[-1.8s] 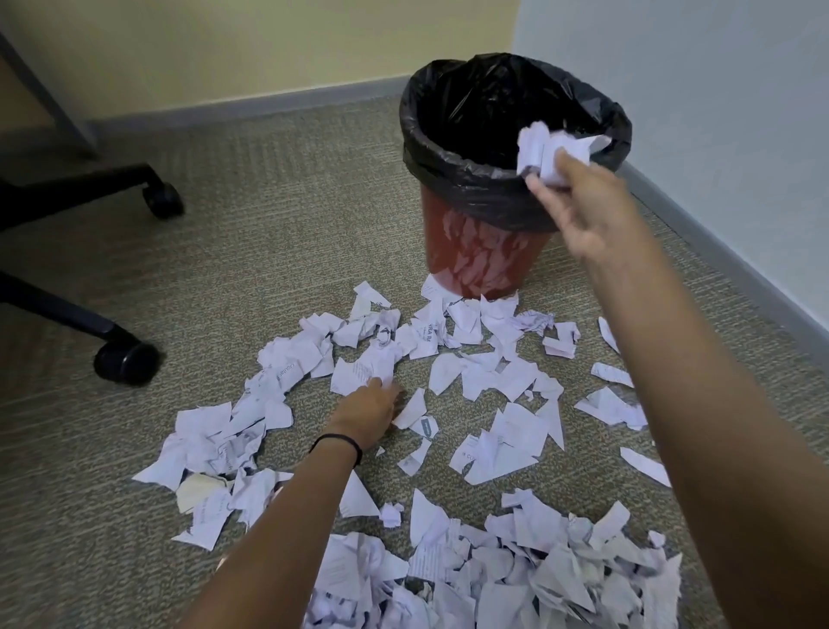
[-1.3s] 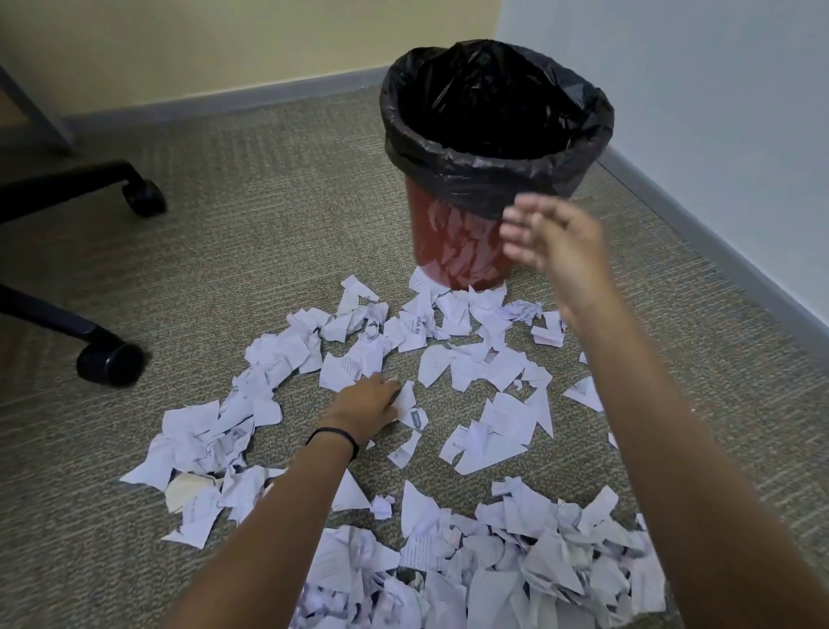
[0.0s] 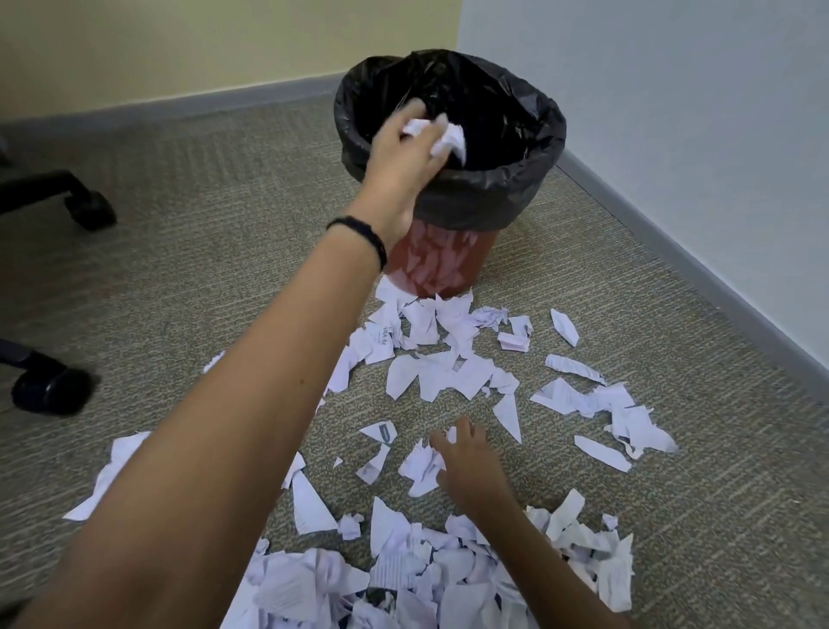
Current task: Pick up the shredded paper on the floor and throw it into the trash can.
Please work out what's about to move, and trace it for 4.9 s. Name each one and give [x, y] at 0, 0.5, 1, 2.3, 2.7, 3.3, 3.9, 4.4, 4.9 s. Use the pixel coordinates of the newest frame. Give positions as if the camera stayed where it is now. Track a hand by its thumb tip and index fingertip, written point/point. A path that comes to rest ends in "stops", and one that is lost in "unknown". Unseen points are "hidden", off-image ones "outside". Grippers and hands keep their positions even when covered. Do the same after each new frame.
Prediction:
handful of white paper scraps: [425, 464] [431, 467] [381, 452] [461, 132] hidden hidden hidden hidden hidden
handful of white paper scraps: hidden hidden hidden hidden hidden [193, 449] [195, 438] [243, 431] [304, 314]
handful of white paper scraps: hidden hidden hidden hidden hidden hidden [320, 569] [354, 484] [417, 365]
left hand: [444, 127]/[427, 113] [320, 364]/[311, 338] [295, 467]/[292, 398] [289, 462]/[297, 395] [291, 458]/[294, 399] [287, 460]/[296, 434] [224, 478]/[213, 431] [232, 468]/[237, 443] [332, 339]/[327, 324]
right hand: [444, 461]/[435, 427] [432, 492]/[427, 434] [415, 477]/[366, 439] [435, 145]/[460, 105] [428, 292]/[429, 243] [356, 548]/[356, 498] [347, 606]/[301, 591] [368, 511]/[350, 496] [411, 373]/[406, 357]

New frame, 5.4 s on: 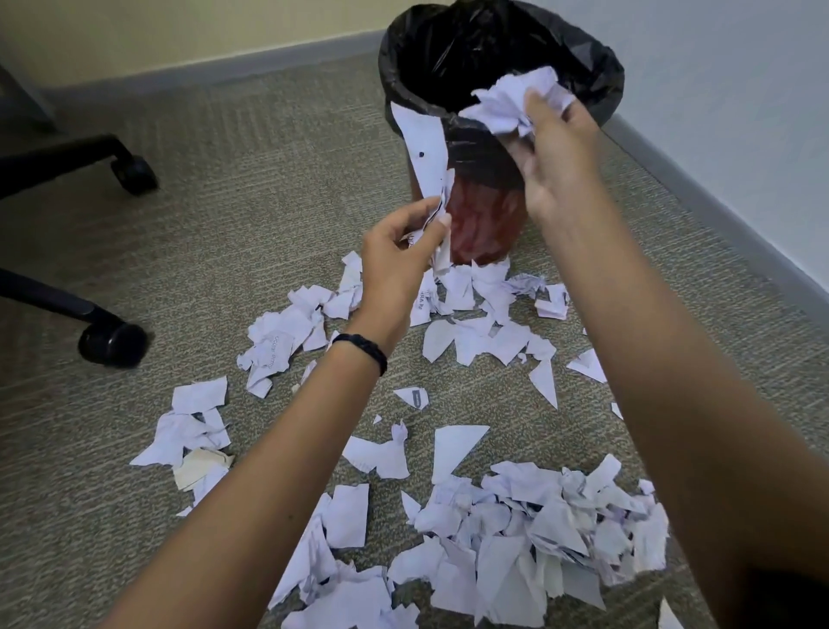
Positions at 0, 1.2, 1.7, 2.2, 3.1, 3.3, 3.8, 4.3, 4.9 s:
handful of white paper scraps: hidden hidden hidden hidden [467, 451] [458, 451] [473, 435] [528, 80] hidden
handful of white paper scraps: hidden hidden hidden hidden hidden hidden [386, 415] [364, 411] [387, 411]
left hand: [443, 217]/[441, 199] [506, 7]/[506, 30] [422, 307]/[434, 308] [482, 622]/[523, 573] [412, 475]/[439, 423] [405, 476]/[434, 424] [368, 441]/[381, 430] [354, 427]/[371, 407] [373, 434]/[383, 436]
right hand: [522, 98]/[524, 88] [513, 424]/[521, 379] [508, 430]/[507, 389] [568, 469]/[621, 450] [464, 484]/[483, 425] [444, 491]/[444, 427] [484, 432]/[472, 438] [511, 89]/[517, 79] [529, 229]/[532, 187]

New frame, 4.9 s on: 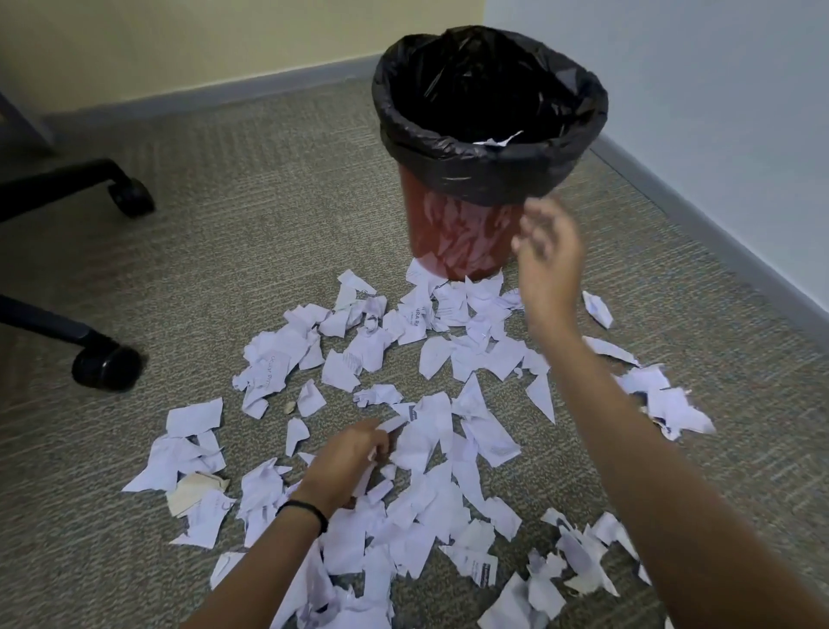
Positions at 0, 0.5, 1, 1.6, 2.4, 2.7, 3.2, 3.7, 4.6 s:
handful of white paper scraps: [385, 431] [446, 194] [468, 95] hidden hidden hidden hidden hidden hidden
handful of white paper scraps: hidden hidden hidden [451, 451] [531, 123] [489, 124] hidden hidden hidden
handful of white paper scraps: hidden hidden hidden hidden [308, 405] [308, 405] [308, 405] [309, 404] [419, 243]
handful of white paper scraps: hidden hidden hidden hidden [420, 439] [420, 439] [420, 439] [406, 462] [499, 246]
left hand: [371, 454]/[381, 456] [466, 200]/[468, 208] [479, 55]/[496, 73] [377, 223]/[394, 220] [330, 453]/[322, 389] [328, 453]/[326, 390] [326, 453]/[327, 390] [326, 455]/[327, 391] [414, 250]/[417, 231]
right hand: [520, 247]/[523, 207] [441, 480]/[430, 417] [448, 481]/[428, 419] [465, 449]/[448, 431] [531, 95]/[522, 94] [548, 94]/[547, 93] [433, 381]/[433, 352] [401, 521]/[388, 446] [481, 253]/[483, 243]

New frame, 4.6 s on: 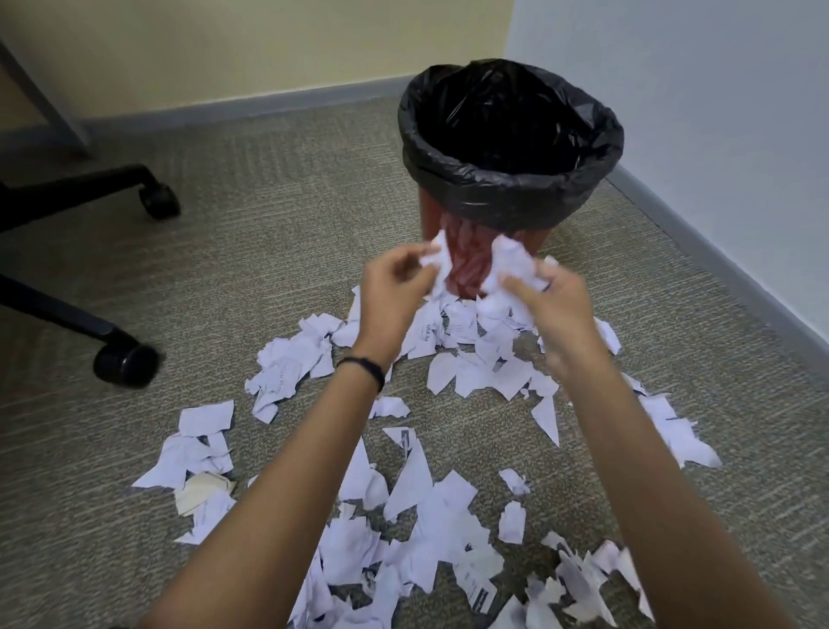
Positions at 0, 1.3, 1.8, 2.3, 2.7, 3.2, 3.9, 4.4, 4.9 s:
handful of white paper scraps: hidden [361, 476] [361, 476] [361, 476] [354, 462] [354, 469] [476, 191] hidden hidden
handful of white paper scraps: hidden [412, 487] [397, 470] [404, 451] [391, 451] [378, 444] [552, 166] hidden hidden
left hand: [431, 270]/[435, 252] [366, 445]/[370, 407] [355, 490]/[360, 423] [346, 472]/[363, 418] [335, 459]/[354, 421] [333, 459]/[359, 437] [452, 195]/[454, 177] [447, 215]/[406, 162] [338, 503]/[348, 457]
right hand: [496, 277]/[499, 267] [411, 505]/[400, 443] [421, 487]/[391, 466] [424, 464]/[407, 437] [381, 498]/[371, 460] [389, 469]/[373, 438] [517, 197]/[526, 194] [555, 188]/[559, 150] [359, 584]/[339, 533]

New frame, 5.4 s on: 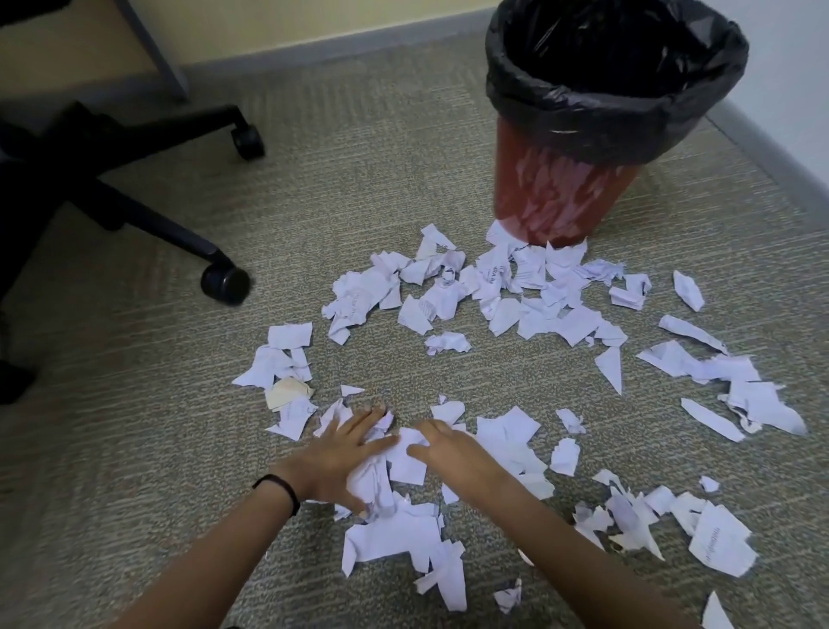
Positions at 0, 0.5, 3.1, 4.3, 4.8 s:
handful of white paper scraps: [417, 447] [469, 401] [613, 88] hidden hidden
handful of white paper scraps: hidden hidden hidden [495, 263] [465, 274]
left hand: [371, 507]/[399, 429] [350, 477]/[383, 445] [405, 376]/[395, 327] [387, 400]/[401, 329] [385, 392]/[404, 325]
right hand: [447, 454]/[415, 441] [479, 426]/[459, 423] [655, 48]/[677, 32] [487, 290]/[504, 247] [454, 299]/[458, 270]

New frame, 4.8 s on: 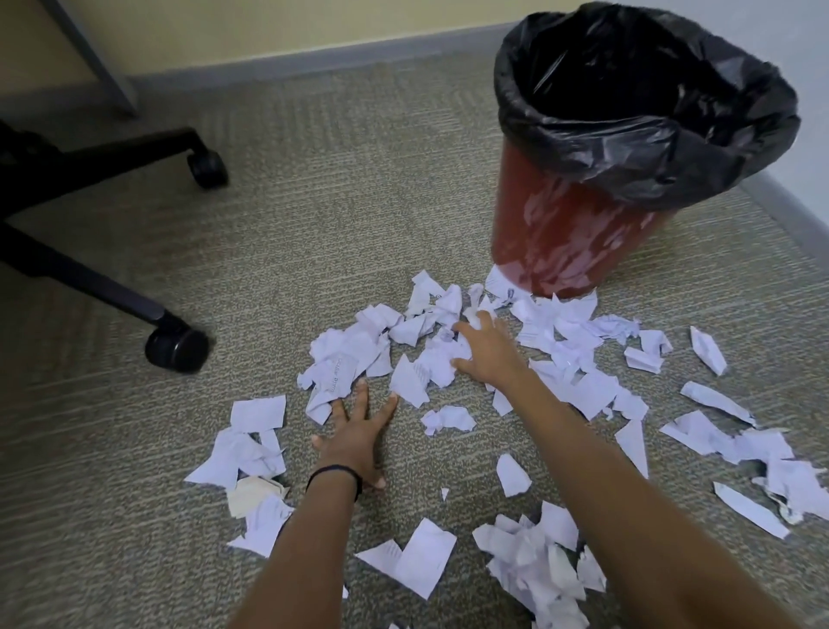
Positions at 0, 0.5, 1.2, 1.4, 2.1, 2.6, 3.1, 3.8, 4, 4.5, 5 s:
handful of white paper scraps: [464, 331] [485, 311] hidden hidden hidden hidden hidden hidden hidden hidden hidden
handful of white paper scraps: hidden hidden hidden outside outside [395, 542] [395, 542] [395, 542] [406, 544] [406, 534] [554, 186]
handful of white paper scraps: hidden hidden hidden hidden outside outside [654, 611] [628, 594] [617, 581] [595, 507] [801, 144]
left hand: [377, 484]/[396, 396] [376, 483]/[396, 395] [376, 479]/[394, 395] [391, 461]/[389, 394] outside outside [455, 571]/[477, 533] [342, 531]/[371, 476] [395, 582]/[432, 515] [409, 592]/[437, 577] [594, 178]/[573, 155]
right hand: [452, 360]/[455, 325] [478, 321]/[461, 307] [692, 86]/[689, 84] [615, 266]/[607, 242] outside [773, 628]/[777, 572] [653, 583]/[679, 554] [708, 608]/[693, 536] outside/[594, 531] [596, 526]/[582, 506] [725, 163]/[730, 148]

